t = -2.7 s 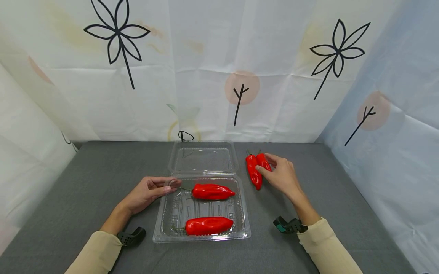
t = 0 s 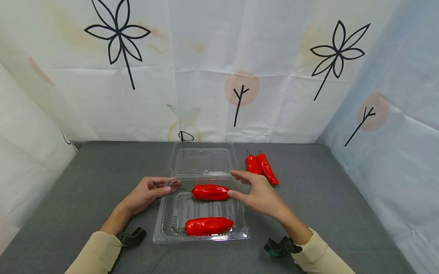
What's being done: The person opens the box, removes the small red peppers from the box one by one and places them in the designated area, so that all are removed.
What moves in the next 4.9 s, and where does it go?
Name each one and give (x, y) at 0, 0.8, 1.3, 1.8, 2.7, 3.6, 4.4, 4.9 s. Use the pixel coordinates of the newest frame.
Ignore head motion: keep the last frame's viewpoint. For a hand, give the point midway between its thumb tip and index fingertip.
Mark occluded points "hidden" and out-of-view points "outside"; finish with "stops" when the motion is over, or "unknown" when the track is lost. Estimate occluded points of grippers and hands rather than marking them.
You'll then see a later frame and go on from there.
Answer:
right hand: (229, 185) (214, 202) (207, 210) (204, 214) (201, 226) (201, 231) stops

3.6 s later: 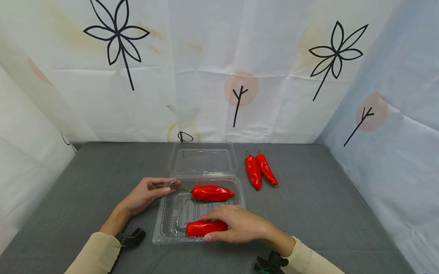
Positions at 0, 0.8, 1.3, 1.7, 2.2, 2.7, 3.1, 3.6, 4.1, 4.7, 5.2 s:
red pepper: (208, 228) (208, 228) (207, 228) (207, 228) (206, 228) (206, 225) (206, 220) (210, 211) (218, 197) (232, 180) (239, 172)
right hand: (200, 231) (200, 232) (202, 231) (203, 231) (204, 229) (204, 225) (204, 220) (209, 212) (219, 198) (232, 182) (240, 174)

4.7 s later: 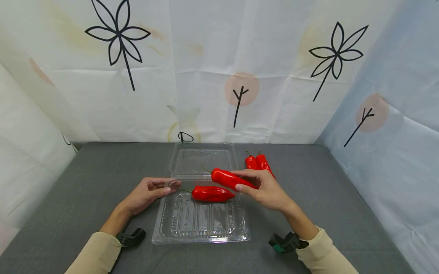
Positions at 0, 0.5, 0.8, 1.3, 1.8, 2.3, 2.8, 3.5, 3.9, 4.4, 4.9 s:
red pepper: (233, 180) (239, 172) (243, 169) (251, 163) (258, 159) (266, 155) (272, 156) (276, 161) (276, 165) (276, 168) (277, 169)
right hand: (233, 182) (240, 174) (245, 170) (252, 164) (260, 160) (268, 156) (274, 155) (279, 160) (279, 162) (277, 165) (278, 166)

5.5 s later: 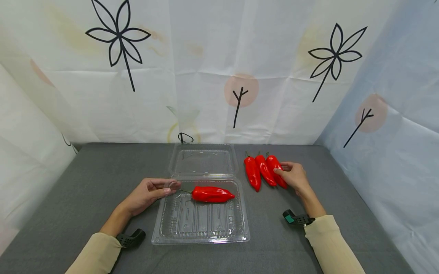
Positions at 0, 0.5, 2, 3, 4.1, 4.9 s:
right hand: (277, 167) (277, 168) (276, 168) (281, 161) (259, 165) (242, 173)

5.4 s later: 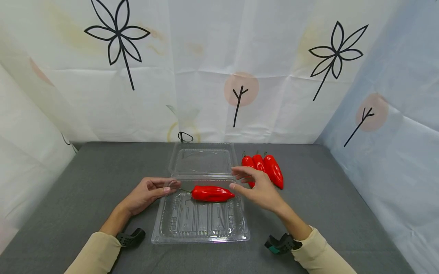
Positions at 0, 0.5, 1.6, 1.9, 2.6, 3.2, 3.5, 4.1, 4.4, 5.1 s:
red pepper with long stem: (212, 193) (212, 193) (212, 193) (208, 198) (206, 201) (206, 203) (205, 196) (213, 187) (216, 185) (219, 182)
right hand: (231, 179) (221, 186) (206, 195) (202, 198) (199, 205) (200, 205) (200, 199) (207, 189) (211, 187) (215, 185)

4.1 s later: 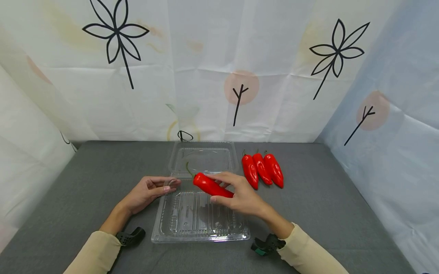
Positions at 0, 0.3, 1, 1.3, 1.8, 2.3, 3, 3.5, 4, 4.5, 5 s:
red pepper with long stem: (213, 186) (216, 185) (219, 181) (219, 181) (221, 179) (225, 174) (252, 157) (262, 154) (273, 152) (287, 151) (289, 158)
right hand: (207, 189) (211, 187) (215, 184) (216, 183) (218, 181) (223, 176) (249, 157) (260, 153) (272, 150) (285, 149) (289, 155)

